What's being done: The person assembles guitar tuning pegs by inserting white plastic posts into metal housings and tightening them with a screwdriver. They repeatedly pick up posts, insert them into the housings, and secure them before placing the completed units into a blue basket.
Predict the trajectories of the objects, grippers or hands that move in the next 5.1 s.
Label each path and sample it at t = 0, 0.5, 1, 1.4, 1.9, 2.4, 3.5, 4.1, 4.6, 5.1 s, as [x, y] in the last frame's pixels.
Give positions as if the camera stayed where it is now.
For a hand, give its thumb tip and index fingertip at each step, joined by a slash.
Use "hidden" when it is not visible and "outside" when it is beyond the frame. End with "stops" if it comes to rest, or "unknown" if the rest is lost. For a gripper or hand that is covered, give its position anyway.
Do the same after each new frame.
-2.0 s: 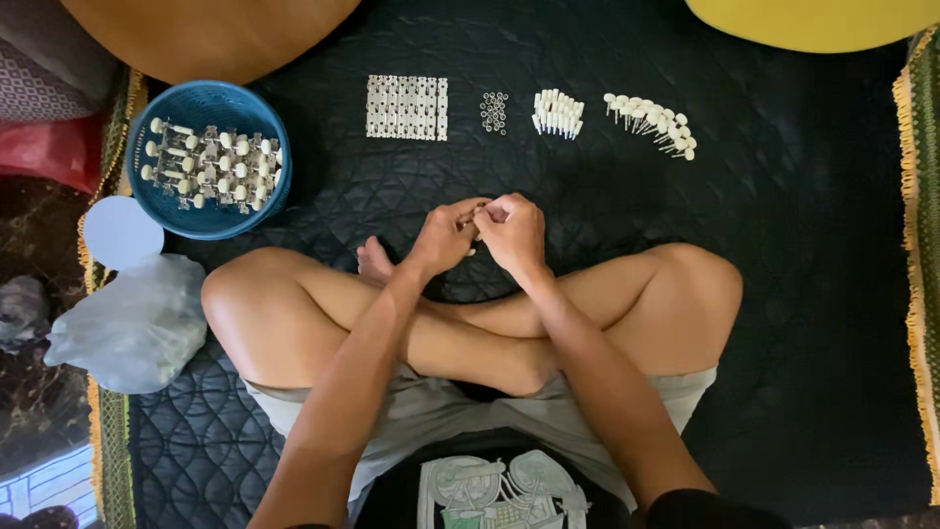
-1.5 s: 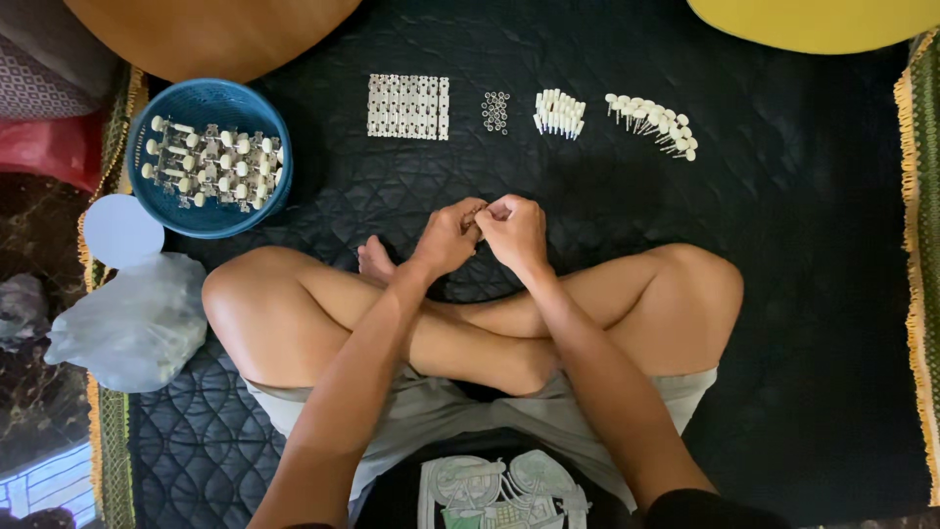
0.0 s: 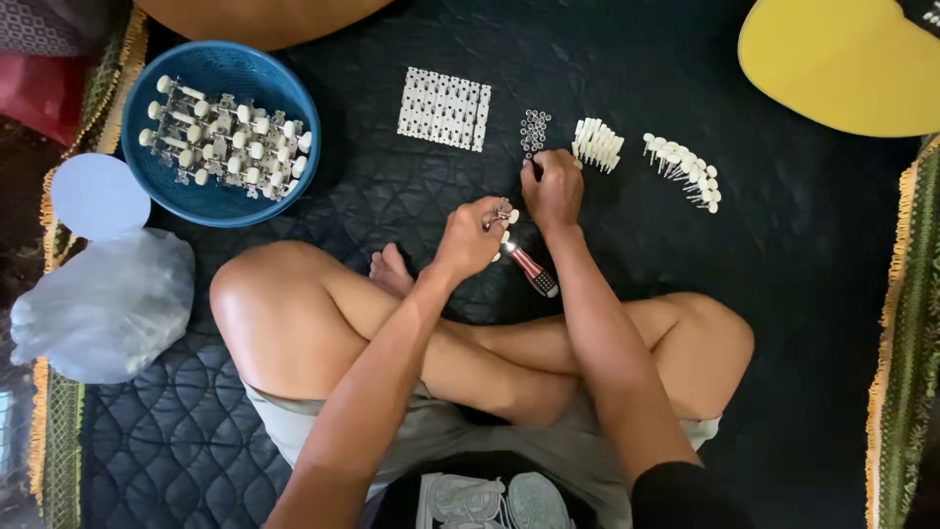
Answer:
metal tuner plate with white knobs: [501, 225] [503, 224] [514, 238] [512, 235] [509, 229] [513, 228] [520, 242] [512, 228] [508, 220] [485, 210]
tuning key with white knob: [711, 207] [711, 207] [711, 207] [711, 207] [711, 207] [711, 207] [711, 207] [708, 186] [694, 175] [678, 174]
left hand: [506, 224]/[514, 209] [506, 222]/[516, 207] [518, 239]/[527, 223] [521, 235]/[528, 216] [517, 225]/[522, 212] [521, 224]/[527, 211] [537, 240]/[538, 231] [525, 230]/[527, 212] [521, 232]/[516, 212] [486, 202]/[491, 197]
right hand: [528, 165]/[536, 160] [529, 162]/[538, 163] [512, 217]/[507, 213] [590, 192]/[584, 184] [609, 165]/[605, 150] [588, 160]/[592, 149] [541, 224]/[539, 224] [721, 184]/[717, 177] [703, 177]/[706, 173] [702, 181]/[692, 185]

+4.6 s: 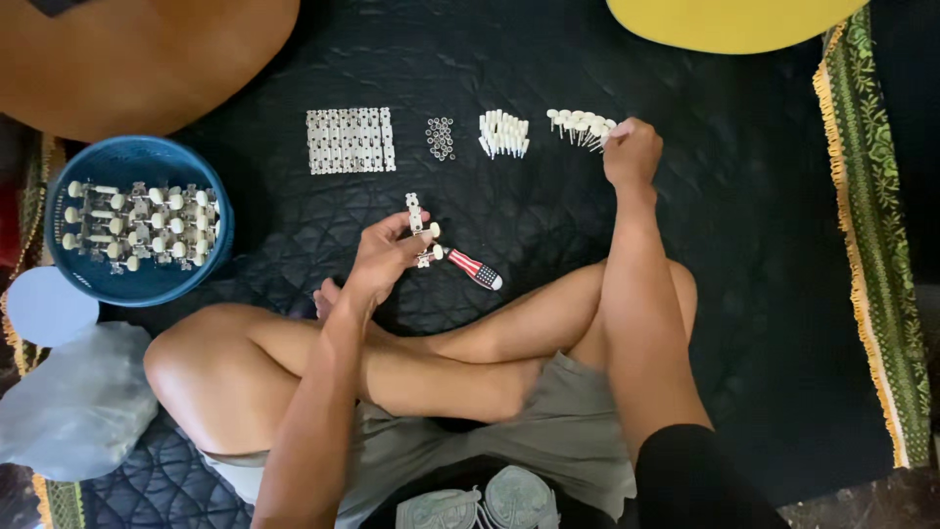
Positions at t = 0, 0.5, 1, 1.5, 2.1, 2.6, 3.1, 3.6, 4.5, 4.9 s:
metal tuner plate with white knobs: [420, 229] [395, 226] [389, 224] [398, 214] [401, 217] [401, 219] [397, 220] [402, 222] stops
American flag pattern screwdriver: [472, 267] [472, 267] [459, 258] [460, 223] [440, 246] [439, 248] [439, 249] [438, 248] [428, 266] [426, 256]
tuning key with white knob: [611, 138] [585, 143] hidden hidden hidden hidden hidden hidden hidden hidden
left hand: [434, 237]/[428, 219] [393, 218]/[399, 213] [378, 213]/[395, 215] [411, 226]/[403, 204] [415, 224]/[411, 204] [415, 228]/[413, 210] [411, 225]/[409, 212] [415, 228]/[414, 216] [401, 233]/[408, 224] [396, 238]/[400, 227]
right hand: [609, 138]/[611, 133] [594, 143]/[589, 149] [461, 278]/[465, 259] [449, 242]/[453, 231] [437, 257]/[436, 244] [434, 258]/[435, 245] [432, 257]/[432, 244] [435, 254]/[435, 247] [427, 250]/[428, 269] [418, 262]/[413, 253]

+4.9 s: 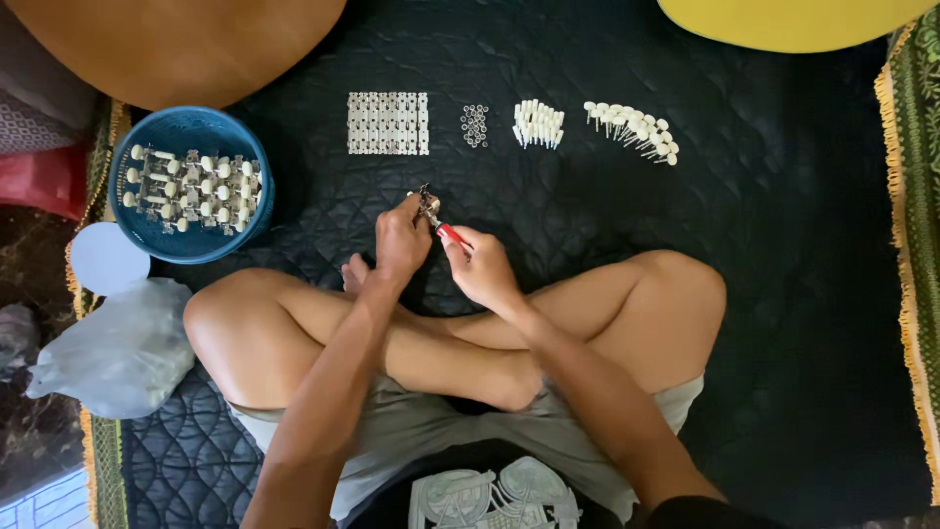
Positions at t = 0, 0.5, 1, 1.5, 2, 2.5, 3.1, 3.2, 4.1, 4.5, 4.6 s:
American flag pattern screwdriver: [452, 237] [441, 237] [443, 239] [454, 232] [459, 230] [463, 219] [459, 221] [452, 223] stops
tuning key with white knob: hidden [486, 242] [488, 240] hidden hidden hidden hidden hidden [513, 210] stops
right hand: [444, 240]/[439, 231] [443, 247]/[447, 223] [444, 247]/[448, 225] [463, 225]/[445, 219] [447, 239]/[440, 217] [455, 224]/[456, 210] [454, 229]/[463, 211] [467, 218]/[468, 216] [456, 226]/[459, 208] [450, 233]/[447, 218] [448, 230]/[448, 211]

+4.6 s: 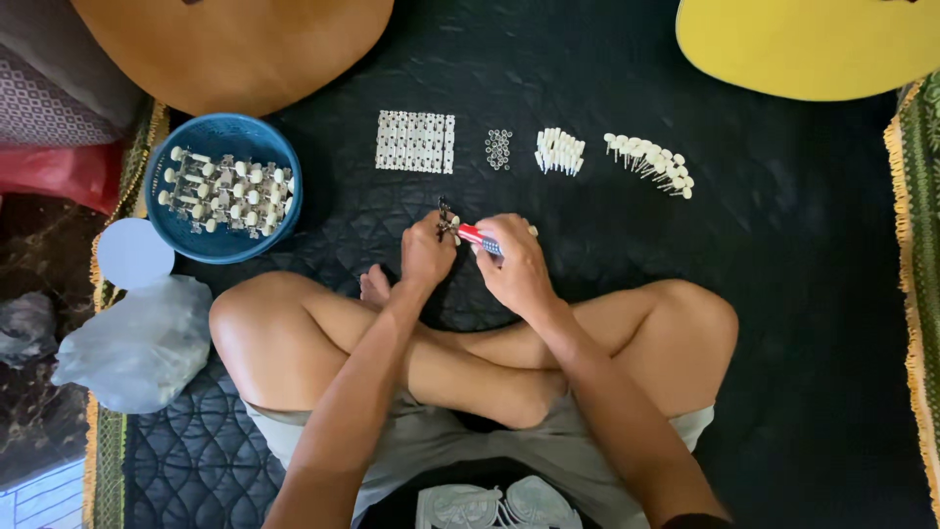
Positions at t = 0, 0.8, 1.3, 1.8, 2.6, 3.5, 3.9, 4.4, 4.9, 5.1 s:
right hand: [473, 245]/[474, 227] [488, 238]/[497, 243] [481, 239]/[486, 227] [477, 246]/[484, 224] [481, 247]/[489, 226] [483, 242]/[493, 222] [487, 237]/[491, 220] [492, 227]/[493, 230] [482, 236]/[496, 213] [489, 234]/[489, 223]

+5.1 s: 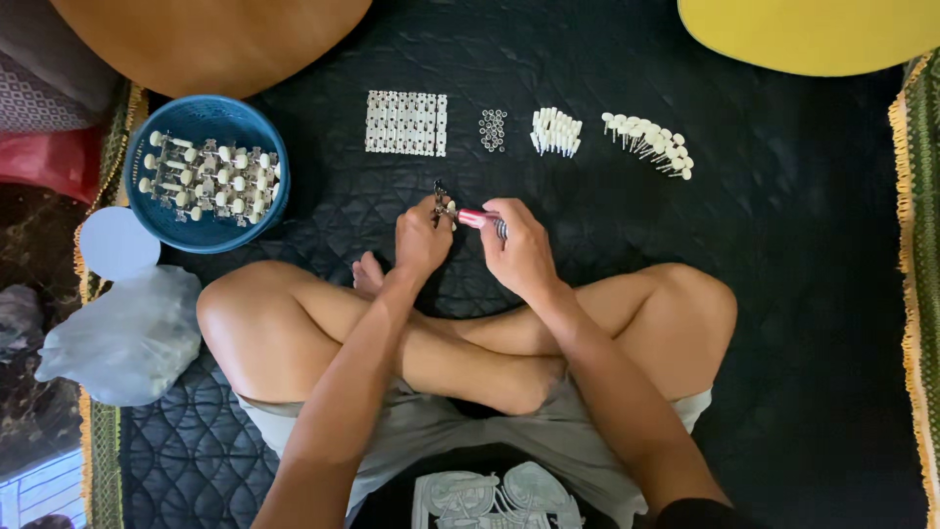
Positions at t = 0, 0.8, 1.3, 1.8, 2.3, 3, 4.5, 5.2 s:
right hand: [483, 220]/[484, 208] [480, 222]/[483, 211] [479, 230]/[482, 217] [483, 221]/[484, 216] [479, 219]/[490, 205] [477, 225]/[485, 211] [474, 238]/[478, 221] [476, 235]/[496, 234]

